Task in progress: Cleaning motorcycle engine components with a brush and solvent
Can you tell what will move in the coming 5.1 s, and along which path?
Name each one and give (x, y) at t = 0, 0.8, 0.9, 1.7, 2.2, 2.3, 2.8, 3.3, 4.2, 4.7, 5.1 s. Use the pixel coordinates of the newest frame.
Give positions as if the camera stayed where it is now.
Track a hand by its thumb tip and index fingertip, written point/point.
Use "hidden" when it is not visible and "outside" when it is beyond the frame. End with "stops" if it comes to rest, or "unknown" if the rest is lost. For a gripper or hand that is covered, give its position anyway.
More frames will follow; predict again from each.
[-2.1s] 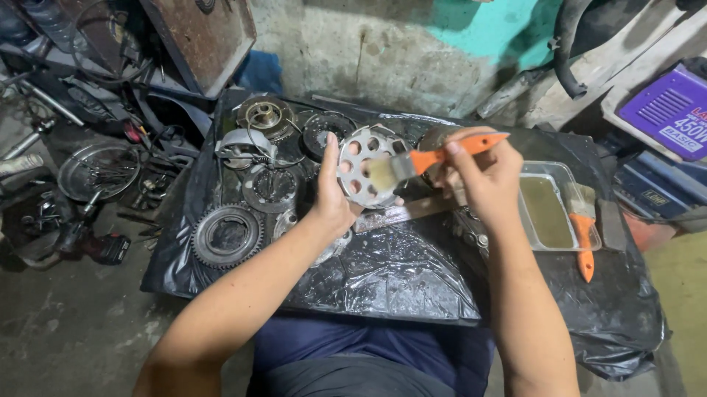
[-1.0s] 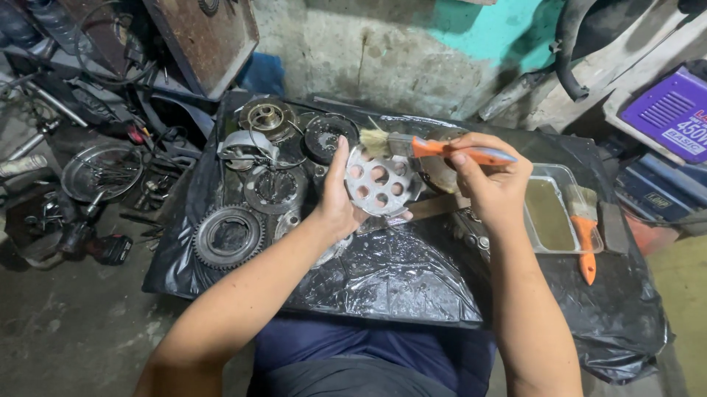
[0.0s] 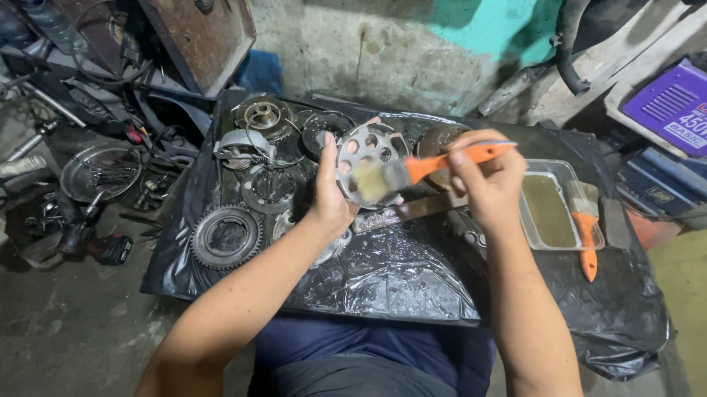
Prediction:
orange-handled paintbrush: (429, 165) (441, 153) (440, 155) (446, 143) (437, 146) (426, 160) (426, 166) (415, 162) stops
left hand: (325, 135)/(370, 134) (323, 129)/(371, 127) (323, 128)/(373, 126) (323, 127)/(371, 127) (329, 130)/(382, 135) (326, 138)/(372, 139) (324, 135)/(366, 130) (322, 130)/(356, 121) (331, 129)/(384, 143) stops
right hand: (452, 152)/(453, 148) (460, 144)/(460, 140) (463, 145)/(463, 140) (464, 141)/(466, 139) (450, 146)/(455, 144) (439, 158)/(444, 156) (435, 163)/(442, 159) (415, 168)/(420, 169) (408, 174)/(411, 171) (417, 174)/(420, 171) (415, 174)/(423, 169)

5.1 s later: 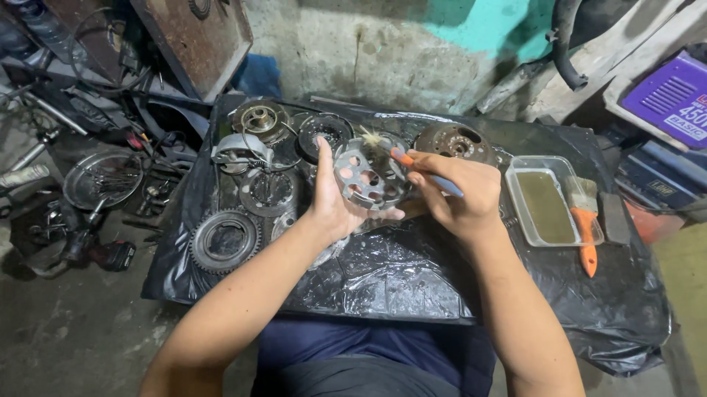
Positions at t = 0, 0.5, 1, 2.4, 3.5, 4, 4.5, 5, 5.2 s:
round perforated metal clutch housing: (370, 174) (374, 173) (366, 171) (368, 166) (371, 174) (389, 201) (391, 192) (385, 192) (382, 189)
orange-handled paintbrush: (409, 162) (411, 157) (407, 161) (404, 159) (410, 154) (430, 195) (432, 187) (434, 172) (427, 166)
left hand: (320, 135)/(380, 147) (307, 141)/(397, 156) (311, 147)/(384, 160) (320, 134)/(380, 155) (316, 134)/(398, 169) (329, 147)/(426, 186) (335, 163)/(416, 172) (317, 147)/(426, 186) (316, 147)/(418, 181)
right hand: (409, 173)/(417, 168) (415, 166)/(422, 163) (407, 175)/(414, 172) (401, 170)/(404, 164) (421, 158)/(425, 156) (452, 224)/(438, 194) (447, 205)/(439, 187) (448, 172)/(443, 169) (420, 168)/(433, 168)

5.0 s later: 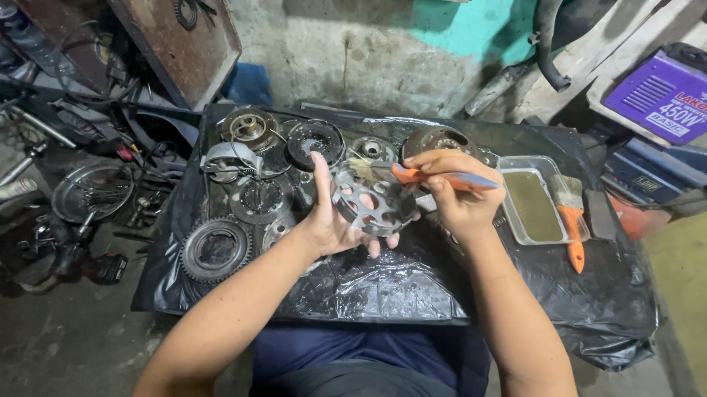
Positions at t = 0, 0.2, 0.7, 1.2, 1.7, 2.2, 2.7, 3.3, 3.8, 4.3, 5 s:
round perforated metal clutch housing: (372, 197) (370, 194) (369, 190) (370, 191) (370, 191) (368, 191) (368, 198) (369, 210) (384, 213) (382, 205) (382, 204)
orange-handled paintbrush: (418, 176) (411, 171) (409, 170) (410, 165) (414, 169) (416, 165) (411, 170) (428, 187) (434, 187) (432, 181) (427, 181)
left hand: (303, 156)/(412, 189) (302, 156)/(405, 185) (304, 156)/(400, 181) (305, 155)/(397, 175) (306, 153)/(402, 180) (305, 149)/(401, 192) (312, 150)/(403, 186) (314, 148)/(421, 203) (322, 166)/(422, 214) (324, 167)/(411, 210) (335, 154)/(416, 201)
right hand: (430, 176)/(427, 172) (404, 173)/(417, 172) (402, 176)/(411, 176) (406, 173)/(413, 174) (406, 174)/(414, 176) (414, 168)/(420, 172) (414, 177)/(416, 176) (405, 184)/(389, 184) (408, 175)/(384, 174) (413, 167)/(394, 177) (399, 182)/(410, 174)

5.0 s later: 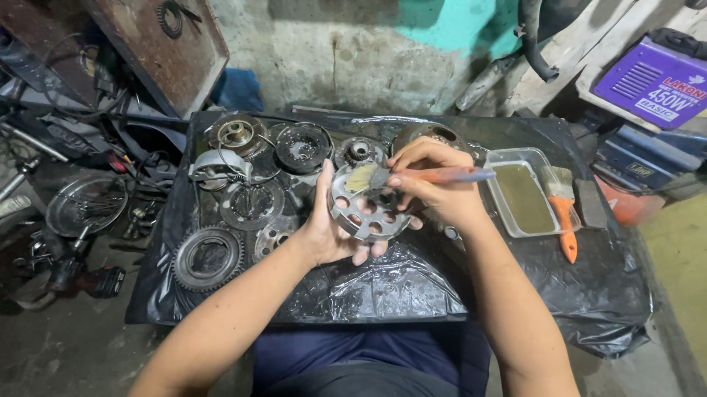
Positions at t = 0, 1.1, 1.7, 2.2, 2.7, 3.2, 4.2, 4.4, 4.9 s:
round perforated metal clutch housing: (370, 203) (375, 219) (378, 214) (385, 270) (379, 261) stops
orange-handled paintbrush: (415, 178) (419, 183) (488, 148) (491, 145) (484, 150) (485, 150) (518, 148) (515, 146) (512, 146)
wooden-handled hammer: (405, 208) (405, 208) (405, 208) (405, 208) (395, 211) (394, 206) (385, 186) (358, 147) (342, 151)
left hand: (322, 155)/(407, 198) (334, 164)/(413, 234) (379, 201)/(397, 210) (372, 260)/(394, 238) (371, 242)/(380, 232) (365, 227)/(365, 218) (365, 191)/(369, 183) (346, 159)/(342, 140) (331, 169)/(321, 152)
right hand: (388, 180)/(398, 172) (392, 181)/(399, 181) (491, 122)/(477, 141) (490, 117)/(478, 140) (481, 121)/(474, 141) (481, 121)/(473, 147) (529, 115)/(509, 133) (521, 116)/(503, 135) (519, 117)/(501, 134)

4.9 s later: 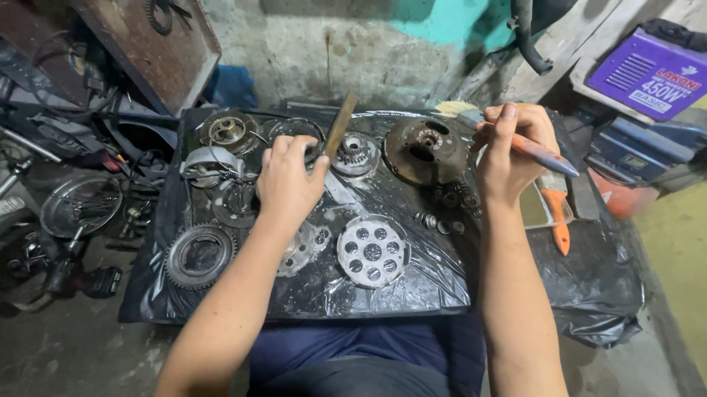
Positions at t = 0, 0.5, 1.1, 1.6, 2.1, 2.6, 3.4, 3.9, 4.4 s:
orange-handled paintbrush: (505, 136) (504, 137) (507, 138) (506, 140) (554, 121) (556, 140) (543, 157) stops
small metal engine part: (420, 217) hidden hidden (435, 215) (380, 172) (350, 176) (351, 194) stops
left hand: (324, 163)/(313, 146) (416, 222)/(417, 206) (421, 230)/(427, 207) (430, 218)/(430, 213) (387, 175)/(406, 165) (356, 181)/(365, 185) (365, 204)/(366, 194) (367, 198)/(365, 193) (362, 203)/(362, 194)
right hand: (511, 106)/(494, 123) (507, 102)/(489, 120) (508, 103)/(492, 121) (507, 105)/(491, 122) (553, 88)/(567, 109) (543, 105)/(577, 140) (542, 128)/(549, 146) stops

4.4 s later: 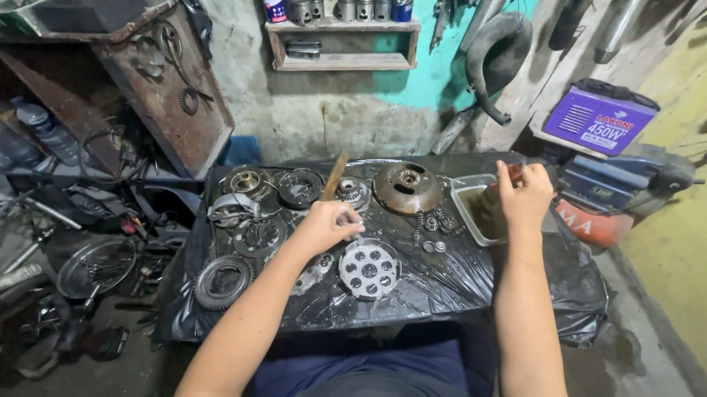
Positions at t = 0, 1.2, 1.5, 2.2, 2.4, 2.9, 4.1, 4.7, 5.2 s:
orange-handled paintbrush: (505, 185) (512, 183) (490, 166) (421, 164) (408, 168) (400, 172) stops
small metal engine part: (346, 219) (348, 222) (348, 206) (357, 167) (355, 168) (348, 170) stops
left hand: (359, 231)/(359, 224) (361, 233)/(357, 228) (364, 214)/(363, 211) (360, 176)/(356, 176) (361, 174)/(357, 176) (352, 168)/(349, 168) stops
right hand: (499, 162)/(509, 176) (515, 161)/(518, 169) (494, 156)/(495, 165) (440, 152)/(431, 158) (409, 161)/(409, 165) (392, 169)/(390, 175) (409, 163)/(402, 165) stops

